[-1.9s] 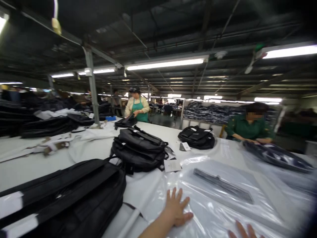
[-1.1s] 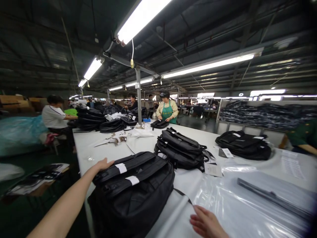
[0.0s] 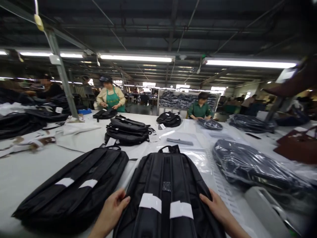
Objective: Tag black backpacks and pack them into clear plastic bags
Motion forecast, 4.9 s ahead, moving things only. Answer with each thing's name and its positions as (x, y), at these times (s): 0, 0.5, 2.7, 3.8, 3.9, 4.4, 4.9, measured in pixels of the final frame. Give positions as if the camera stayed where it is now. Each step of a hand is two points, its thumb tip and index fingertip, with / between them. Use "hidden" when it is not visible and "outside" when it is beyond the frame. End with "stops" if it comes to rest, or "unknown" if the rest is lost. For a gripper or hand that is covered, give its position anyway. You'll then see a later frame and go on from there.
black backpack: (166, 195) (172, 202) (172, 204) (172, 204) (168, 209) (170, 212) (171, 215)
white paper hang tag: hidden hidden (183, 149) (182, 156) (175, 157) (180, 183) (179, 181)
left hand: (130, 197)/(123, 204) (166, 162)/(168, 159) (185, 154)/(183, 155) unknown
right hand: (200, 193)/(198, 189) (208, 196)/(208, 195) (184, 147)/(181, 154) (184, 161)/(186, 159) (185, 169)/(186, 170) unknown

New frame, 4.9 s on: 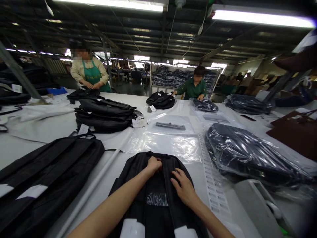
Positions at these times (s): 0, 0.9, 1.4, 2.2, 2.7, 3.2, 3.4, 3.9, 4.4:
black backpack: (156, 200) (153, 201) (156, 200) (157, 176) (160, 160) (157, 166) (157, 163) stops
right hand: (173, 179)/(172, 171) (165, 228)/(167, 199) (166, 220)/(164, 202) (168, 150)/(169, 158) (172, 163)/(167, 159) (170, 156)/(169, 159) (176, 152)/(176, 157) (180, 143)/(181, 146) (180, 149)/(181, 151)

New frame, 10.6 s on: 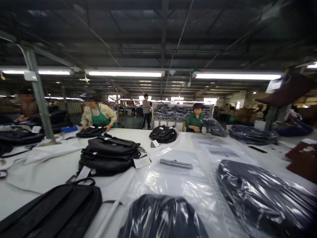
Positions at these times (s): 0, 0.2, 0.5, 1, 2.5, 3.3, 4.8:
black backpack: hidden (164, 216) outside stops
clear plastic bag: hidden (165, 224) outside outside outside outside outside

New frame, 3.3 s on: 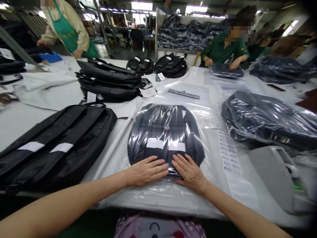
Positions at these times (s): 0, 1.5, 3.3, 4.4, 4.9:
left hand: (156, 179)/(166, 174) (148, 193)/(165, 189) (161, 192)/(157, 194) (138, 193)/(151, 186) (137, 195)/(144, 192)
right hand: (174, 181)/(172, 163) (184, 210)/(180, 184) (179, 192)/(174, 188) (183, 188)/(176, 184) (185, 188)/(178, 182)

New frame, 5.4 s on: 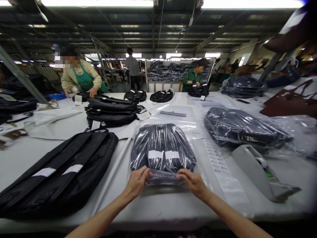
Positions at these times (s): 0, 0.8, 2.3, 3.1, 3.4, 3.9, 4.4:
left hand: (149, 169)/(150, 178) (149, 167)/(149, 177) (135, 185)/(132, 160) (122, 170)/(123, 176) (123, 169)/(120, 168) (171, 179)/(167, 180) (171, 175)/(172, 160)
right hand: (181, 177)/(178, 176) (184, 154)/(186, 157) (151, 168)/(153, 174) (151, 167)/(152, 172) (150, 168)/(153, 171) (151, 158)/(153, 165) (216, 181)/(202, 157)

